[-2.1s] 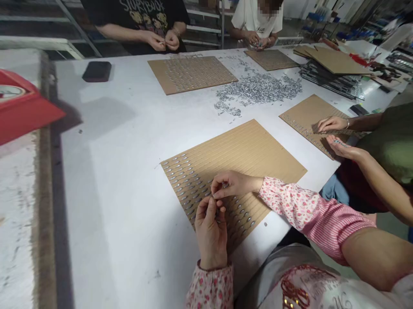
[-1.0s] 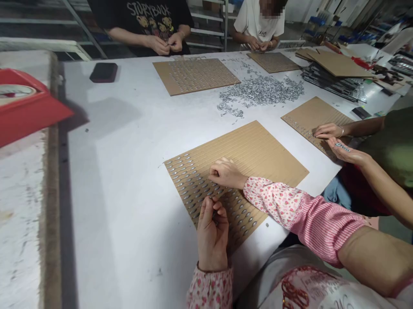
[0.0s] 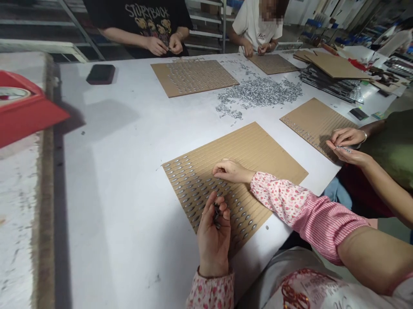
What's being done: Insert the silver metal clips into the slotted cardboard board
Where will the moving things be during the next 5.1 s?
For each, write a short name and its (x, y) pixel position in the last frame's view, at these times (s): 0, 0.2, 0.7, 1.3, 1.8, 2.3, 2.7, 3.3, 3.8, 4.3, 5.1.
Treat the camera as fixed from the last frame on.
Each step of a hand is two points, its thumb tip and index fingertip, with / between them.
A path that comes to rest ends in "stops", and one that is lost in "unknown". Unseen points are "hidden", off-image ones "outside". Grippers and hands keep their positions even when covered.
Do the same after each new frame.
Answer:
handful of silver metal clips: (217, 215) (217, 215) (218, 218) (215, 214) (216, 217) (210, 216) (213, 216) (208, 219) (205, 220) (204, 219) (215, 221)
left hand: (214, 205)/(214, 196) (214, 204)/(214, 201) (214, 202)/(213, 200) (213, 201)/(210, 199) (212, 201)/(209, 202) (206, 205)/(205, 198) (211, 208)/(211, 197) (203, 208)/(203, 201) (200, 209)/(200, 201) (199, 210)/(200, 197) (211, 202)/(209, 201)
right hand: (215, 175)/(215, 176) (215, 175)/(216, 176) (217, 204)/(215, 200) (207, 175)/(207, 176) (206, 175)/(206, 176) (210, 183)/(210, 184) (214, 171)/(217, 172) (212, 176)/(218, 174) (213, 176)/(220, 174) (214, 183)/(223, 175) (219, 185)/(221, 179)

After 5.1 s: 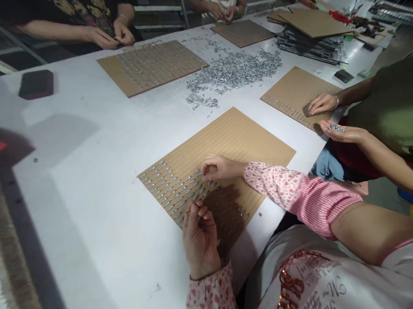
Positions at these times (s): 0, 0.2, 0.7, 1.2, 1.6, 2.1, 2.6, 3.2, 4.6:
handful of silver metal clips: (201, 223) (206, 222) (188, 221) (189, 223) (194, 223) (196, 216) (194, 218) (182, 225) (183, 226)
left hand: (194, 205)/(192, 204) (197, 204)/(199, 206) (180, 208)/(177, 205) (176, 206)/(178, 208) (182, 207)/(182, 205) (192, 209)/(185, 194) (168, 213)/(182, 192) (155, 226)/(165, 205) (180, 213)/(175, 198)
right hand: (202, 184)/(204, 178) (202, 204)/(199, 201) (184, 173)/(183, 175) (183, 177)/(185, 176) (182, 204)/(184, 200) (190, 167)/(193, 166) (190, 168)/(193, 167) (180, 180)/(183, 180) (177, 208)/(177, 207)

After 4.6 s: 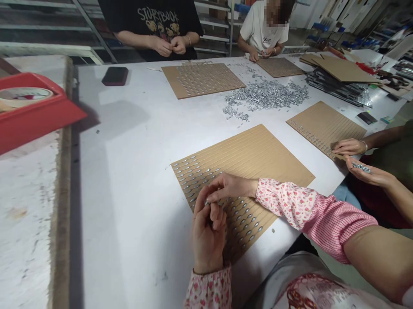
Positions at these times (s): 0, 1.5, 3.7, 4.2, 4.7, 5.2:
handful of silver metal clips: (210, 218) hidden hidden hidden (209, 211) (210, 209)
left hand: (209, 205)/(207, 190) (210, 200)/(206, 199) unknown
right hand: (208, 200)/(205, 200) (211, 200)/(209, 196) (208, 162)/(213, 163) unknown

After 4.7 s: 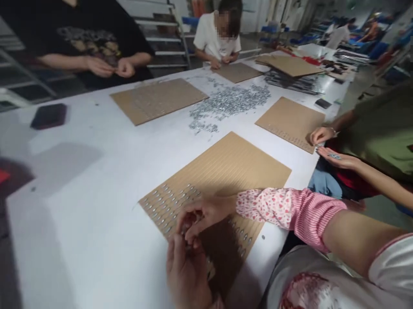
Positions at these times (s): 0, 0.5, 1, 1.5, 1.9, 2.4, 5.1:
left hand: (176, 236)/(182, 230) (186, 236)/(183, 228) (170, 242)/(176, 227) (154, 255)/(171, 227) (155, 252)/(168, 229) (161, 249)/(169, 230) unknown
right hand: (188, 237)/(182, 229) (176, 188)/(177, 189) (181, 187)/(181, 188) (187, 240)/(188, 239) (184, 181)/(184, 182) (185, 182)/(188, 182) unknown

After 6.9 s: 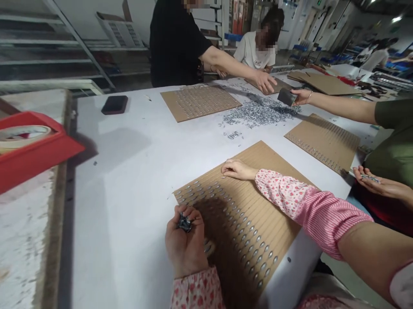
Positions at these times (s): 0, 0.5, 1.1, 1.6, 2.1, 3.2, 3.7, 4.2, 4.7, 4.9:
handful of silver metal clips: (185, 223) (203, 216) (209, 214) (212, 212) (213, 213) (215, 213) (213, 214) stops
left hand: (185, 213)/(176, 211) (195, 206)/(191, 204) (203, 204)/(200, 200) (203, 202)/(203, 199) (207, 204)/(205, 202) (208, 200)/(208, 197) (205, 200)/(205, 198) (208, 203)/(205, 201) (205, 199)/(203, 199) (204, 202)/(203, 197)
right hand: (224, 174)/(224, 174) (217, 175)/(218, 176) (207, 183)/(207, 183) (203, 192)/(207, 191) (212, 174)/(211, 177) (206, 200)/(207, 196) (202, 195)/(203, 193) (204, 181)/(205, 182) (206, 201)/(205, 197) (205, 182)/(208, 181)

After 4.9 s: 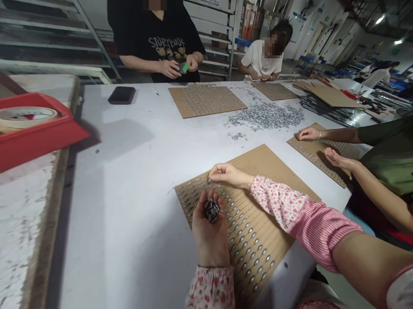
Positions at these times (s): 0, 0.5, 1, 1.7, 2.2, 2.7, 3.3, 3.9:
handful of silver metal clips: (212, 210) (214, 211) (215, 212) (214, 211) (213, 212) (220, 210) (230, 213) (236, 217)
left hand: (205, 200)/(205, 194) (209, 200)/(208, 195) (209, 197)/(209, 197) (209, 200)/(207, 198) (207, 196)/(206, 197) (216, 201)/(214, 196) (227, 202)/(225, 199) (230, 203)/(229, 198)
right hand: (208, 180)/(210, 179) (214, 174)/(215, 175) (210, 198)/(211, 197) (203, 175)/(204, 177) (207, 195)/(205, 191) (212, 171)/(210, 172) (200, 192)/(202, 190) (194, 208)/(196, 209)

